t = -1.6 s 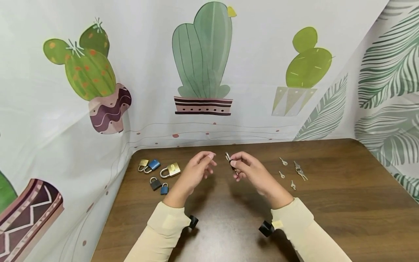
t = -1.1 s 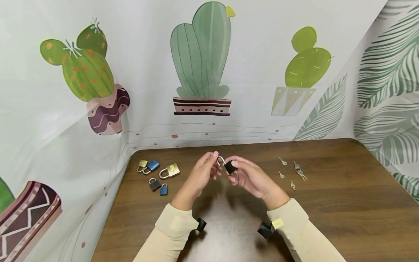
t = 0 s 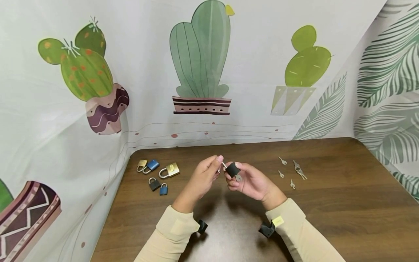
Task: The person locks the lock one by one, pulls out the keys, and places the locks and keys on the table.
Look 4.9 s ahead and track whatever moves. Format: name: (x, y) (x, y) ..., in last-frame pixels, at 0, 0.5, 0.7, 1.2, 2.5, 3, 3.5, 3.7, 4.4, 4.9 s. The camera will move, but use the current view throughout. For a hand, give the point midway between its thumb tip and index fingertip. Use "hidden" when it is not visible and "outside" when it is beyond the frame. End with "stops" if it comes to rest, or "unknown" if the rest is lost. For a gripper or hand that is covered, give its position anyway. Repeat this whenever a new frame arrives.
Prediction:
large black padlock: (232, 170) (230, 170) (228, 170) (220, 167) stops
right hand: (226, 166) (225, 171) (224, 172) (219, 175) (217, 175) (217, 174) (217, 175) (217, 175) (220, 177) (223, 178)

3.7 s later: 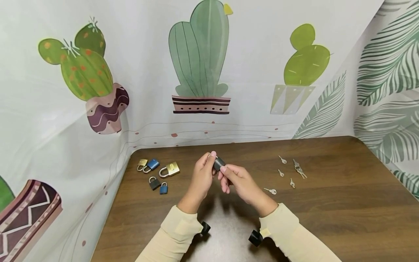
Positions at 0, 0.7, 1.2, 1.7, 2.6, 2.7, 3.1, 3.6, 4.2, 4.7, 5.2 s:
large black padlock: (218, 164) (218, 165) (219, 165) (213, 161) (211, 156) (210, 156) (205, 153) (192, 153) (167, 160) (150, 172) (145, 180)
silver key: hidden hidden hidden (224, 167) (228, 158) (227, 158) (228, 155) (239, 157) (261, 161) (278, 172) (284, 187)
left hand: (210, 159) (211, 159) (212, 159) (205, 156) (202, 155) (202, 155) (196, 151) (185, 151) (160, 160) (143, 169) (137, 178)
right hand: (216, 174) (220, 176) (222, 176) (223, 175) (218, 161) (218, 160) (220, 157) (235, 160) (260, 165) (276, 174) (283, 189)

